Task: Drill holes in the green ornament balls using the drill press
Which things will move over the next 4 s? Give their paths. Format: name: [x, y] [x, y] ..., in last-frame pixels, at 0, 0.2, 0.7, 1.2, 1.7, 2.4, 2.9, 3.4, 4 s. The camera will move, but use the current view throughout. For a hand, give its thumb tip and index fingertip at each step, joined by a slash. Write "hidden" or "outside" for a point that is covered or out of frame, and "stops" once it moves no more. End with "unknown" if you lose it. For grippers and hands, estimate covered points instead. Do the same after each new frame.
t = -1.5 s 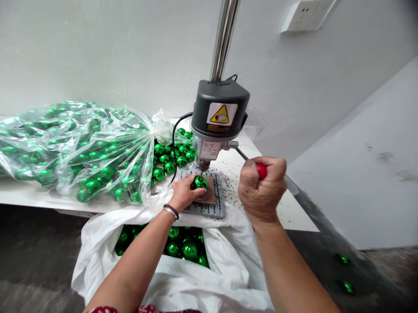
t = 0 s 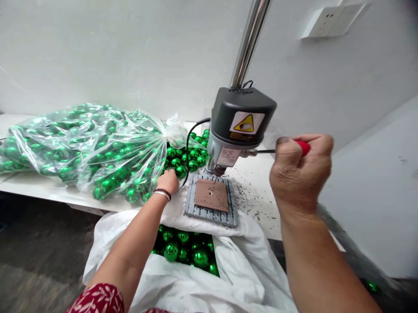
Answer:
drill press lever with red knob: [302, 148] [301, 149] [300, 152] [299, 152] [299, 153] [296, 162] [290, 173] [276, 191] [300, 146]
green ornament ball: [173, 178] [174, 178] [193, 186] [204, 185] [212, 189] [213, 189] [213, 189] [212, 190] [201, 219]
left hand: [174, 179]/[174, 175] [178, 185]/[174, 175] [193, 183]/[194, 185] [210, 188]/[206, 182] [216, 196]/[211, 180] [217, 196]/[211, 182] [218, 197]/[212, 182] [218, 197]/[213, 185] [202, 211]/[200, 199]
right hand: [282, 140]/[288, 145] [284, 141]/[288, 145] [282, 144]/[287, 148] [285, 143]/[286, 148] [284, 143]/[286, 148] [281, 153]/[283, 156] [277, 164]/[278, 168] [269, 178]/[269, 178] [280, 141]/[286, 144]

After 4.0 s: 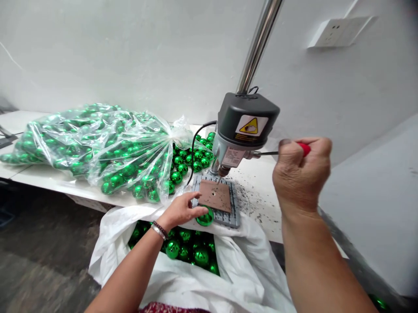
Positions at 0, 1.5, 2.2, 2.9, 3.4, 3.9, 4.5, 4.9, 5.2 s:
drill press lever with red knob: [303, 149] [302, 156] [303, 152] [301, 123] [306, 133] [295, 171] [285, 185] [301, 160] [305, 136]
green ornament ball: hidden [200, 190] [206, 188] [210, 188] [214, 189] [215, 190] [216, 190] [215, 189] [210, 209]
left hand: [206, 209]/[204, 198] [204, 192]/[200, 183] [210, 188]/[205, 183] [216, 192]/[211, 181] [222, 196]/[218, 182] [222, 196]/[219, 185] [221, 196]/[219, 187] [222, 197]/[219, 188] [214, 212]/[213, 195]
right hand: [284, 144]/[290, 147] [288, 146]/[290, 151] [292, 140]/[290, 148] [287, 116]/[294, 124] [289, 125]/[295, 132] [283, 164]/[284, 168] [274, 176]/[274, 177] [288, 153]/[287, 158] [285, 129]/[293, 135]

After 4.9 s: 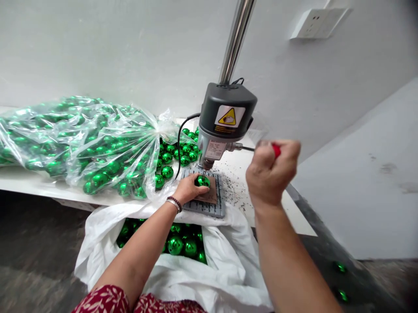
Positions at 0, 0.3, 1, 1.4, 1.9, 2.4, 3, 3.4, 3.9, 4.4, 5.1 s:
drill press lever with red knob: [275, 150] [279, 126] [280, 131] [279, 130] [278, 131] [279, 132] [282, 131] [281, 130] [280, 133] [273, 155] [264, 172]
green ornament ball: [202, 183] [197, 202] [188, 255] stops
green ornament ball: [167, 172] [167, 172] [171, 170] [185, 179] [196, 180] [201, 180] [198, 178] [199, 179] [203, 181] stops
left hand: [208, 189]/[205, 181] [199, 205]/[199, 188] [173, 177]/[172, 165] [189, 177]/[186, 170] [200, 180]/[198, 177] [207, 187]/[204, 176] [204, 180]/[202, 177] [205, 183]/[203, 179] [209, 189]/[206, 177] stops
right hand: [263, 144]/[263, 148] [262, 120]/[268, 126] [263, 122]/[267, 128] [263, 122]/[268, 130] [261, 121]/[268, 129] [266, 120]/[269, 131] [263, 121]/[280, 132] [263, 120]/[280, 131] [261, 123]/[277, 133] [260, 145]/[265, 151] [253, 162]/[256, 165]

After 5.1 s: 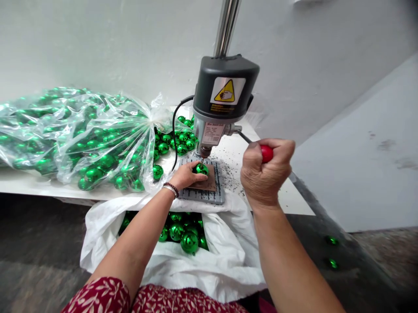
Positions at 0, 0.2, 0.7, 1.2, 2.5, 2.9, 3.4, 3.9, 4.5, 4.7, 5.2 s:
drill press lever with red knob: [265, 154] [263, 156] [284, 99] [286, 101] [283, 106] [283, 107] [283, 108] [282, 109] [274, 138] [272, 142] [262, 157]
green ornament ball: [201, 170] [202, 171] [199, 174] [194, 208] [204, 230] stops
green ornament ball: [157, 172] [157, 172] [157, 172] [157, 172] [178, 171] [189, 170] [194, 169] [200, 170] stops
left hand: [206, 178]/[203, 165] [206, 178]/[204, 166] [204, 182]/[203, 167] [192, 205]/[192, 183] [184, 169]/[180, 163] [194, 167]/[191, 164] [200, 169]/[199, 166] [207, 176]/[202, 163] [208, 177]/[204, 164] [208, 177]/[205, 166] [208, 177]/[204, 169]
right hand: [253, 144]/[257, 146] [251, 148]/[254, 150] [266, 93]/[272, 105] [271, 96]/[276, 103] [265, 97]/[271, 106] [269, 94]/[270, 106] [269, 95]/[269, 105] [271, 93]/[269, 108] [259, 129]/[264, 134] [258, 133]/[261, 137] [251, 149]/[253, 151]

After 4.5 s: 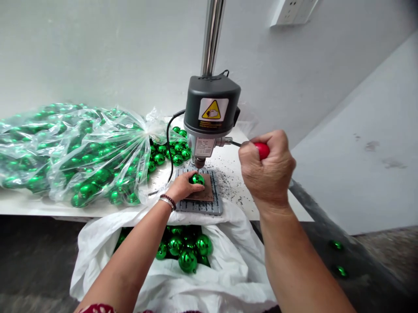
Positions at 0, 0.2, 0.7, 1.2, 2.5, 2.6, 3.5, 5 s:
drill press lever with red knob: [261, 150] [260, 154] [253, 168] [267, 122] [265, 131] [264, 132] [264, 118] [266, 116]
green ornament ball: [197, 181] [198, 180] [197, 181] [195, 186] [167, 260] stops
green ornament ball: hidden hidden hidden hidden [167, 175] [171, 177] [190, 178] [195, 179]
left hand: [204, 187]/[200, 174] [204, 187]/[201, 176] [204, 188]/[201, 179] [200, 194]/[199, 178] [169, 172]/[169, 166] [168, 171]/[170, 167] [196, 182]/[190, 173] [201, 187]/[197, 173]
right hand: [247, 142]/[252, 146] [247, 146]/[250, 150] [242, 161]/[244, 162] [248, 117]/[254, 123] [249, 125]/[253, 127] [250, 125]/[254, 128] [250, 108]/[254, 117] [249, 108]/[265, 117]

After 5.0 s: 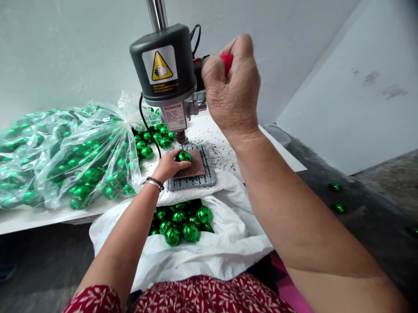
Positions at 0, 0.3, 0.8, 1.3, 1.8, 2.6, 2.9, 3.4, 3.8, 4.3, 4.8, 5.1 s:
drill press lever with red knob: [225, 63] [226, 67] [229, 109] [226, 127] [227, 81] [228, 67] [228, 67] [228, 69] [225, 73] [224, 72] [221, 55] [221, 55]
green ornament ball: hidden hidden hidden hidden hidden [152, 151] [156, 154] [141, 158] [162, 166] [177, 162] [181, 159] [184, 159]
left hand: [190, 164]/[186, 152] [193, 166]/[186, 152] [193, 166]/[186, 152] [193, 166]/[188, 155] [192, 166]/[187, 155] [155, 152]/[153, 149] [162, 152]/[161, 153] [132, 152]/[143, 156] [158, 161]/[158, 157] [181, 163]/[179, 158] [186, 166]/[181, 154] [189, 166]/[185, 151]
right hand: [207, 60]/[222, 64] [206, 65]/[222, 68] [214, 102]/[220, 107] [212, 122]/[218, 124] [211, 80]/[216, 88] [206, 63]/[216, 71] [207, 66]/[218, 73] [207, 68]/[216, 72] [206, 69]/[216, 76] [206, 63]/[214, 72] [203, 43]/[214, 62] [204, 46]/[214, 60]

